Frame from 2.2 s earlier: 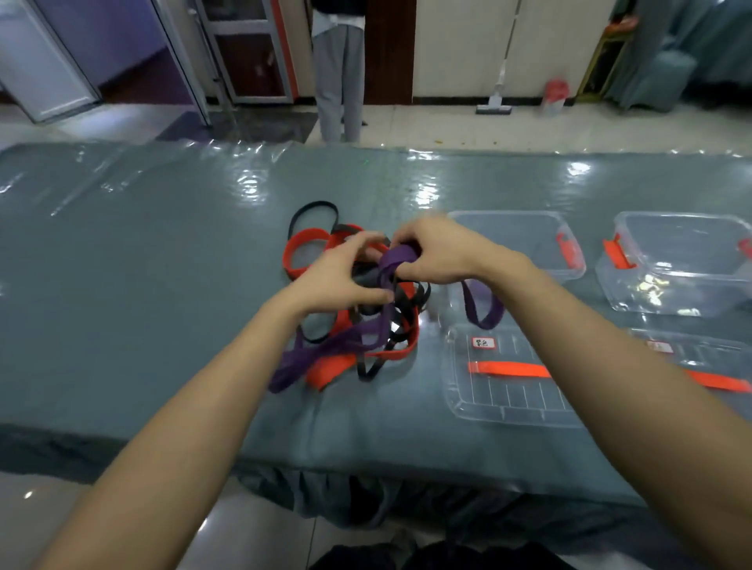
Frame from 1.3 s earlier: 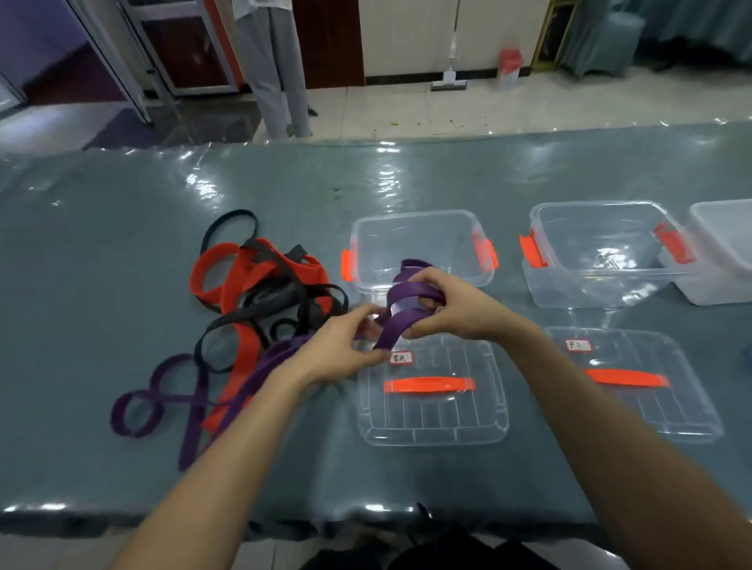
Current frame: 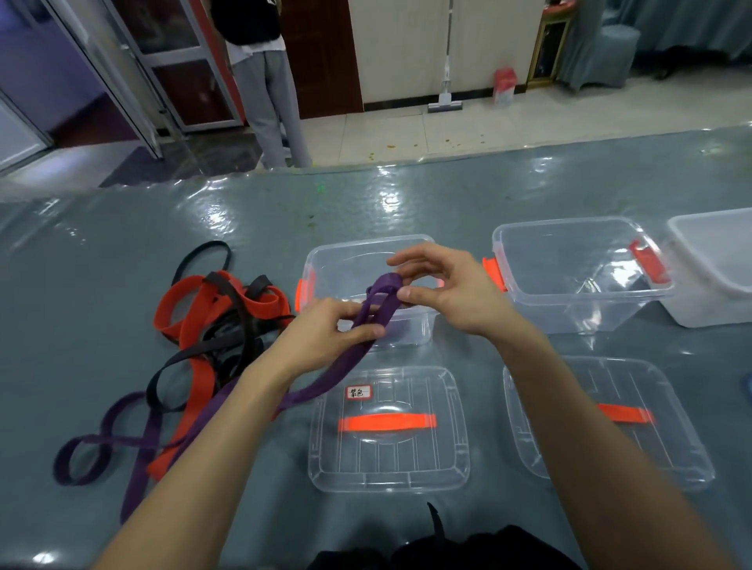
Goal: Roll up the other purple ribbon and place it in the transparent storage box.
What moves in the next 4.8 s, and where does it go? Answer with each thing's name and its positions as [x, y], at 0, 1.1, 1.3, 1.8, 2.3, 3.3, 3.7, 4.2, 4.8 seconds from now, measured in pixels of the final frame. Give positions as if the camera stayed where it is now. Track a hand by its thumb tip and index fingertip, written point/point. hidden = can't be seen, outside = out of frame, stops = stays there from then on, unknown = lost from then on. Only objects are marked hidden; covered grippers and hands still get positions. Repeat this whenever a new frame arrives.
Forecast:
purple ribbon: [376, 306] [378, 314] [377, 305] [379, 303] [380, 318] [381, 294] [381, 297] [383, 290] [393, 280]
left hand: [384, 327]/[384, 313] [369, 338]/[371, 312] [369, 324]/[368, 306] [370, 327]/[373, 303] [366, 332]/[367, 318] [372, 304]/[378, 289] [381, 307]/[385, 290] [381, 300]/[386, 276] [384, 297]/[390, 270]
right hand: [404, 295]/[394, 265] [402, 304]/[409, 295] [404, 295]/[404, 297] [409, 298]/[401, 297] [402, 319]/[397, 304] [386, 317]/[397, 301] [385, 324]/[386, 297] [391, 306]/[399, 289] [400, 291]/[398, 278]

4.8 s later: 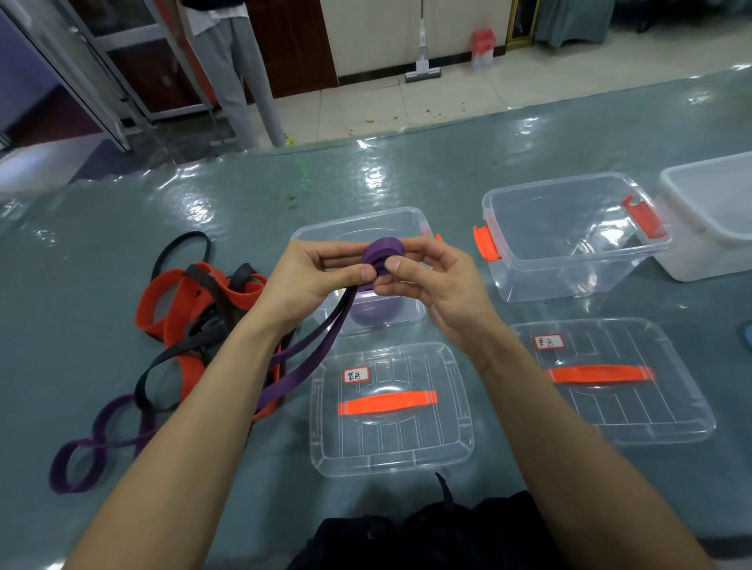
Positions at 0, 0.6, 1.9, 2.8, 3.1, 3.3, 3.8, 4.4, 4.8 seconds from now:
purple ribbon: [381, 255] [373, 282] [355, 276] [302, 285] [269, 289] [259, 301] [250, 344] [287, 298] [348, 389]
left hand: [373, 274]/[377, 245] [365, 295]/[367, 274] [352, 287]/[351, 264] [293, 303]/[290, 267] [255, 306]/[257, 280] [244, 312]/[255, 294] [241, 356]/[251, 332] [266, 334]/[270, 295] [348, 407]/[344, 377]
right hand: [389, 266]/[387, 253] [385, 305]/[384, 281] [361, 297]/[362, 285] [315, 303]/[314, 281] [281, 307]/[280, 284] [270, 320]/[264, 299] [266, 348]/[269, 330] [298, 316]/[297, 288] [366, 408]/[360, 365]

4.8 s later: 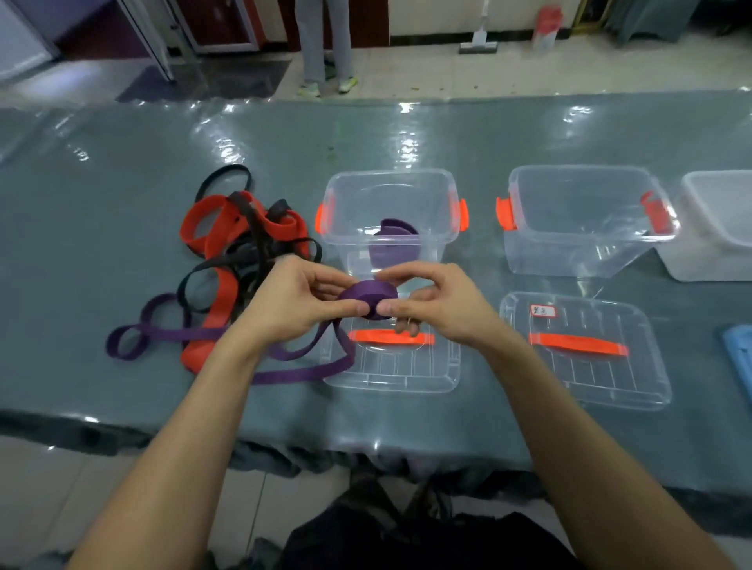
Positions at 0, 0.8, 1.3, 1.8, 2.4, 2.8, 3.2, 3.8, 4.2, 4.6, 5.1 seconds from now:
purple ribbon: [369, 297] [348, 241] [342, 247] [351, 257] [349, 219] [344, 213] [348, 240] [347, 238] [351, 219] [337, 232] [338, 231]
left hand: [367, 311]/[367, 288] [333, 269]/[338, 240] [339, 262]/[342, 239] [348, 274]/[352, 252] [323, 240]/[327, 214] [326, 223]/[329, 212] [337, 239]/[337, 225] [338, 236]/[336, 224] [323, 235]/[332, 219] [326, 234]/[326, 218] [328, 237]/[330, 208]
right hand: [381, 313]/[381, 282] [355, 257]/[356, 235] [354, 255]/[359, 227] [360, 259]/[367, 246] [363, 230]/[365, 210] [353, 223]/[351, 211] [357, 240]/[361, 225] [355, 247]/[362, 231] [357, 229]/[363, 217] [344, 246]/[353, 231] [345, 241]/[349, 223]

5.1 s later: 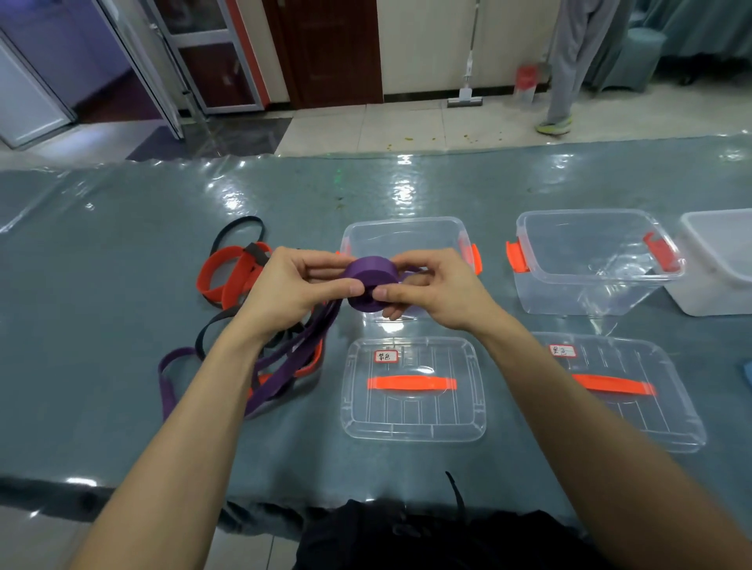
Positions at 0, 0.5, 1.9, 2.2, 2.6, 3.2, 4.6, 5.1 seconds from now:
purple ribbon: [370, 283] [363, 265] [362, 237] [364, 241] [363, 276] [359, 287] [371, 244] [373, 255]
left hand: [363, 290]/[362, 262] [347, 278]/[347, 259] [339, 245]/[339, 237] [352, 254]/[347, 238] [354, 283]/[349, 267] [350, 294]/[348, 277] [357, 254]/[352, 237] [364, 257]/[361, 234]
right hand: [378, 293]/[379, 275] [375, 276]/[371, 264] [377, 241]/[368, 233] [375, 245]/[366, 240] [373, 262]/[375, 251] [364, 301]/[366, 277] [381, 262]/[381, 231] [378, 255]/[374, 232]

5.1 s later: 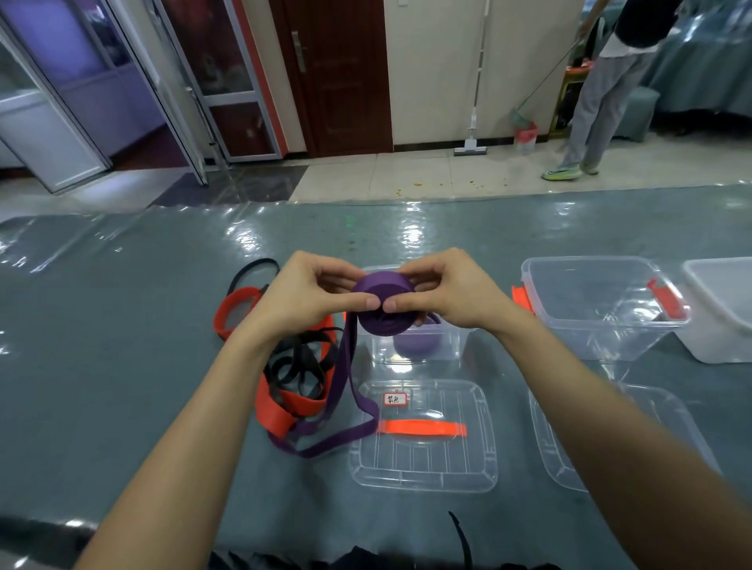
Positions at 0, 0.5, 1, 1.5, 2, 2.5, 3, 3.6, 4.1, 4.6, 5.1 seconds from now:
purple ribbon: [384, 302] [384, 297] [384, 283] [382, 309] [382, 278] [380, 257] [381, 260] [375, 302] [377, 309] [373, 304] [374, 303]
left hand: [376, 304]/[373, 282] [366, 296]/[362, 282] [369, 294]/[363, 274] [374, 317]/[366, 296] [363, 301]/[361, 271] [356, 274]/[356, 253] [359, 265]/[360, 248] [364, 302]/[359, 283] stops
right hand: [388, 303]/[385, 280] [390, 295]/[386, 275] [393, 282]/[390, 261] [390, 297]/[389, 282] [386, 280]/[391, 268] [386, 256]/[383, 243] [392, 264]/[388, 250] [382, 295]/[379, 284] [383, 283]/[381, 282] [380, 311]/[380, 288] [377, 310]/[377, 284]

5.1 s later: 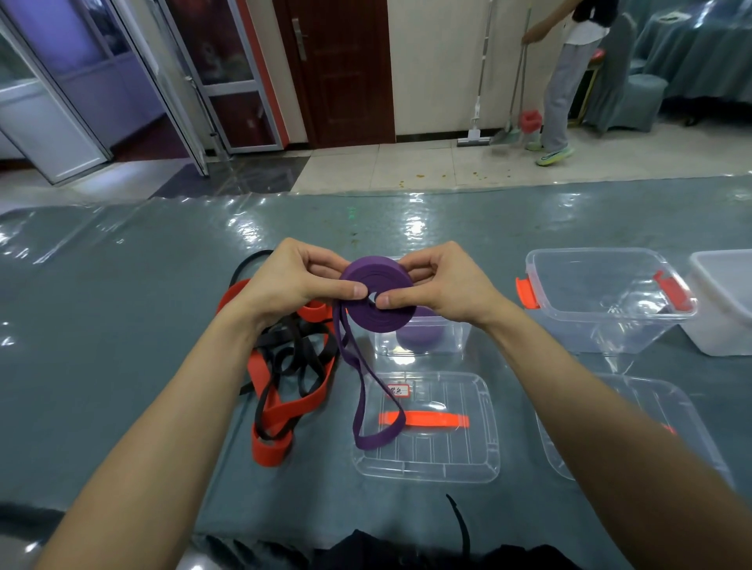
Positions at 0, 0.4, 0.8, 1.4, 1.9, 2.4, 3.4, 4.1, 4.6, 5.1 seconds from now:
purple ribbon: [377, 294] [383, 293] [384, 278] [372, 299] [376, 264] [378, 263] [386, 269] [367, 322] [358, 320] [366, 284]
left hand: [363, 293]/[361, 277] [368, 292]/[365, 274] [356, 292]/[360, 269] [365, 300]/[364, 283] [359, 293]/[359, 274] [364, 275]/[355, 266] [357, 284]/[361, 271] [348, 321]/[349, 309] [347, 316]/[347, 304] [335, 303]/[334, 286]
right hand: [380, 301]/[380, 275] [386, 276]/[385, 276] [387, 281]/[387, 260] [386, 310]/[379, 268] [391, 272]/[393, 258] [388, 272]/[387, 263] [396, 276]/[392, 271] [366, 302]/[371, 290] [364, 314]/[377, 294] [387, 287]/[390, 266]

